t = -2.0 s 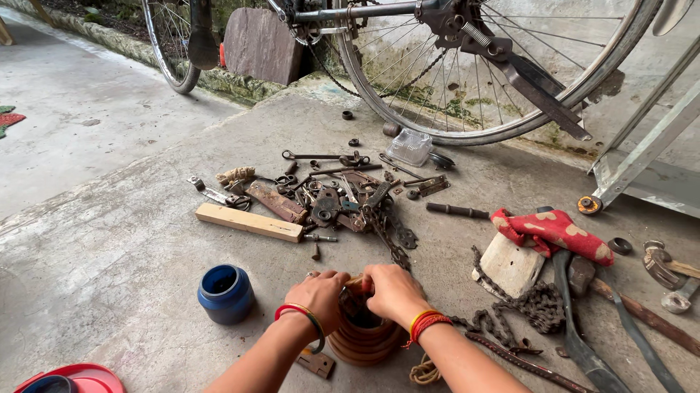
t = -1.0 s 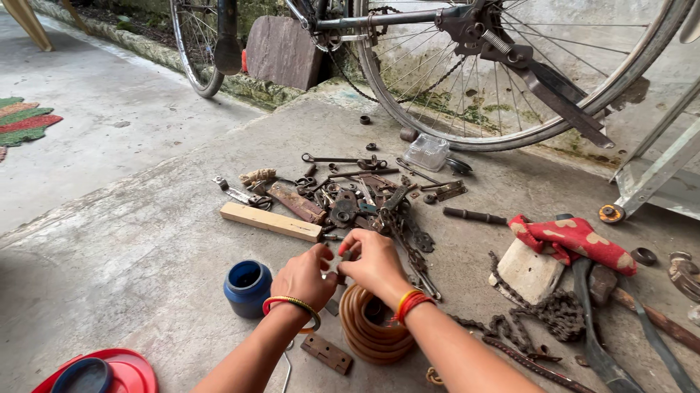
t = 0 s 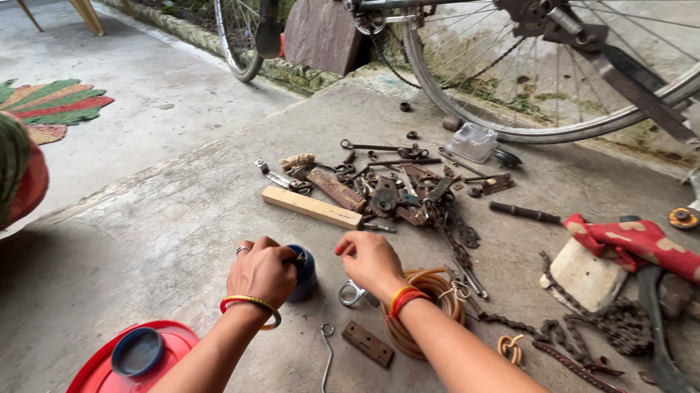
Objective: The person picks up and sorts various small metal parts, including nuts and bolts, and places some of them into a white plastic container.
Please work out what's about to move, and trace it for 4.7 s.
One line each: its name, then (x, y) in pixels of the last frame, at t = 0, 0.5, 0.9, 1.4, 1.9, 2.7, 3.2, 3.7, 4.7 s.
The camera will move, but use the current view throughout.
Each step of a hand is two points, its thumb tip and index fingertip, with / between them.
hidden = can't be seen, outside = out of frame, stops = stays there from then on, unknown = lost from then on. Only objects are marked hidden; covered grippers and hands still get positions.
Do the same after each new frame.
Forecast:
left hand: (290, 265)/(296, 257) (287, 256)/(289, 247) (286, 247)/(287, 246) (295, 255)/(285, 253) (286, 256)/(288, 254) (365, 261)/(366, 246) (365, 266)/(367, 258) (357, 266)/(358, 261) (335, 249)/(338, 241)
right hand: (346, 257)/(339, 253) (371, 269)/(366, 266) (363, 278)/(360, 274) (360, 280)/(356, 276) (366, 280)/(361, 276) (383, 252)/(372, 237) (373, 255)/(363, 235) (372, 257)/(362, 257) (347, 238)/(358, 214)

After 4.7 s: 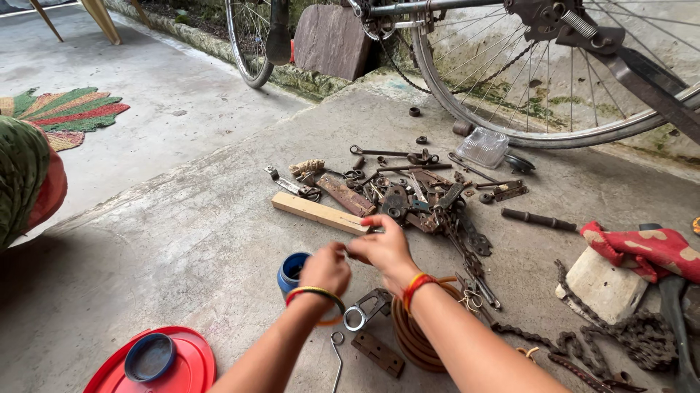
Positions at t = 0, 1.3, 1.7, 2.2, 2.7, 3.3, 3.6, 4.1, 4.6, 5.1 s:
short silver bolt: (388, 236) (388, 236) (388, 236) (388, 236) (388, 236) (388, 236) (388, 236) (383, 238) (379, 239) (384, 250)
silver bracket with ring end: (366, 309) (366, 309) (380, 304) hidden hidden hidden hidden hidden hidden hidden
coil of brown rubber tubing: (431, 325) (431, 325) (431, 325) (467, 323) (464, 328) stops
left hand: (340, 260)/(343, 251) (317, 273)/(323, 254) (383, 320)/(382, 287) (360, 294)/(365, 282) (367, 295)/(367, 291) (287, 268)/(283, 266) (295, 272)/(292, 264) (365, 260)/(364, 247) (384, 267)/(380, 246) (372, 261)/(378, 246)
right hand: (352, 248)/(362, 224) (334, 256)/(327, 247) (396, 306)/(389, 287) (387, 314)/(388, 298) (382, 298)/(379, 290) (308, 273)/(297, 260) (312, 273)/(302, 261) (383, 251)/(377, 240) (395, 256)/(388, 244) (397, 253)/(388, 247)

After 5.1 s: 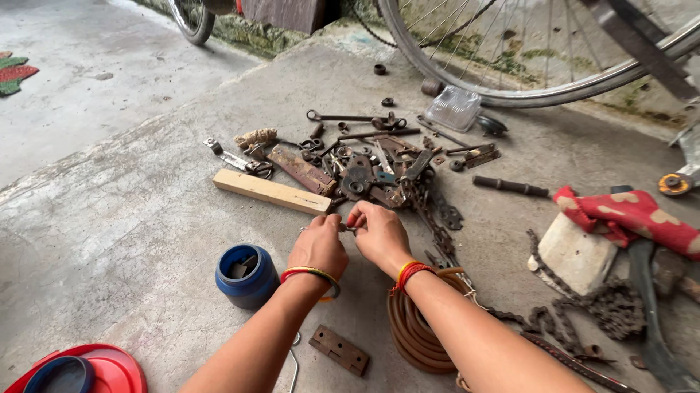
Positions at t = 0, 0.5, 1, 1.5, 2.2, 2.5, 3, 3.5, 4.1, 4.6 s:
short silver bolt: (348, 228) (279, 226) (232, 263) hidden hidden hidden hidden hidden hidden hidden
flat multi-hole spanner: (446, 212) (446, 212) (446, 212) (446, 212) (446, 212) (446, 212) (463, 213) (478, 215) (490, 243) (490, 243)
left hand: (334, 241)/(341, 223) (266, 224)/(267, 219) (231, 268)/(227, 258) (264, 251)/(249, 246) (349, 234)/(344, 211) (389, 230)/(392, 204) (411, 230)/(396, 190) (461, 258)/(464, 239) (397, 220)/(400, 193) (407, 230)/(399, 206)
right hand: (363, 229)/(353, 224) (297, 222)/(291, 214) (256, 267)/(237, 256) (282, 250)/(265, 233) (363, 232)/(355, 218) (411, 224)/(412, 206) (424, 231)/(431, 205) (476, 230)/(487, 210) (418, 216)/(417, 198) (419, 227)/(419, 223)

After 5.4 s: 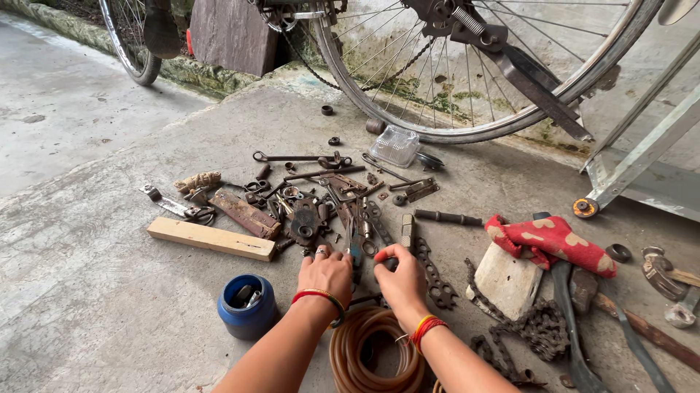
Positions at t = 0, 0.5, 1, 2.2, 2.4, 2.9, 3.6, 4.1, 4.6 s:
round rusty metal disc: (389, 263) (382, 266) (344, 254) (249, 285) (251, 287) (252, 285) hidden hidden hidden
left hand: (343, 273)/(344, 264) (339, 267)/(339, 259) (287, 254)/(285, 244) (222, 288)/(232, 281) (235, 294)/(235, 284) (236, 294)/(232, 273) (235, 297)/(249, 287) (237, 290)/(246, 285) (240, 292)/(247, 276)
right hand: (380, 267)/(380, 261) (380, 265)/(379, 257) (341, 257)/(341, 245) (254, 290)/(251, 274) (254, 293)/(254, 284) (259, 292)/(262, 288) (258, 294)/(261, 287) (258, 288)/(260, 283) (263, 284)/(267, 277)

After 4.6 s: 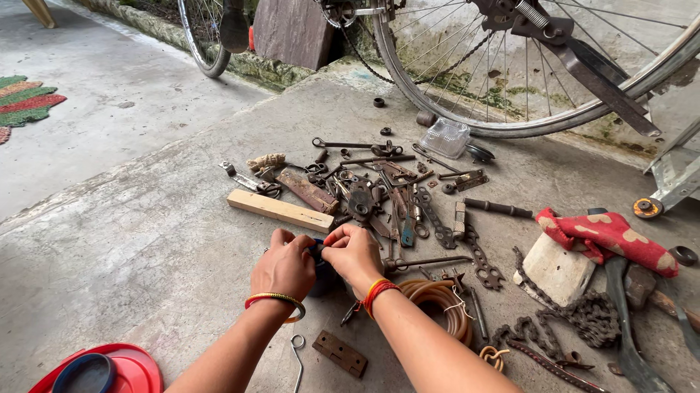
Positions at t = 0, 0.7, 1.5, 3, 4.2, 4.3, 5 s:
blue plastic jar: (323, 271) (319, 270) (362, 270) (360, 265) (359, 269) (365, 269) (365, 275)
left hand: (307, 256)/(312, 244) (305, 257)/(312, 243) (349, 263)/(344, 239) (345, 253)/(339, 238) (351, 253)/(338, 249) (344, 249)/(334, 248) (189, 294)/(177, 291)
right hand: (325, 253)/(328, 247) (322, 253)/(328, 243) (370, 257)/(373, 239) (372, 281)/(375, 246) (371, 278)/(379, 248) (373, 274)/(379, 243) (277, 308)/(269, 275)

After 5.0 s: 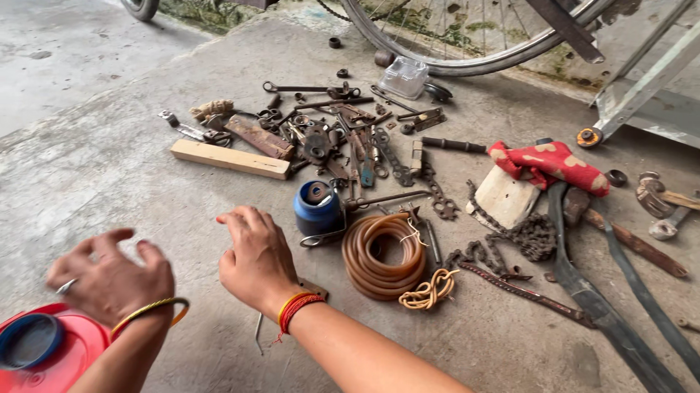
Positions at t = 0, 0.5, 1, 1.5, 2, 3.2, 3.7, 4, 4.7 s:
blue plastic jar: (319, 211) (319, 211) (319, 211) (319, 211) (319, 211) (310, 219) (307, 219) (309, 217) (320, 212)
blue jar lid: (30, 341) (22, 341) (128, 281) (247, 214) (324, 182) (313, 194) (310, 192) (310, 192) (323, 185)
left hand: (143, 248)/(129, 246) (121, 305)/(95, 302) (176, 263)/(163, 258) (230, 212)/(235, 190) (300, 186)/(302, 166) (293, 199)/(291, 190) (297, 199)/(293, 188) (298, 198)/(292, 188) (317, 195)/(303, 177)
right hand: (234, 250)/(222, 219) (192, 306)/(178, 275) (221, 283)/(207, 253) (260, 228)/(251, 179) (319, 197)/(317, 158) (309, 217)/(309, 179) (312, 215)/(315, 171) (317, 218)/(318, 170) (314, 219)/(348, 159)

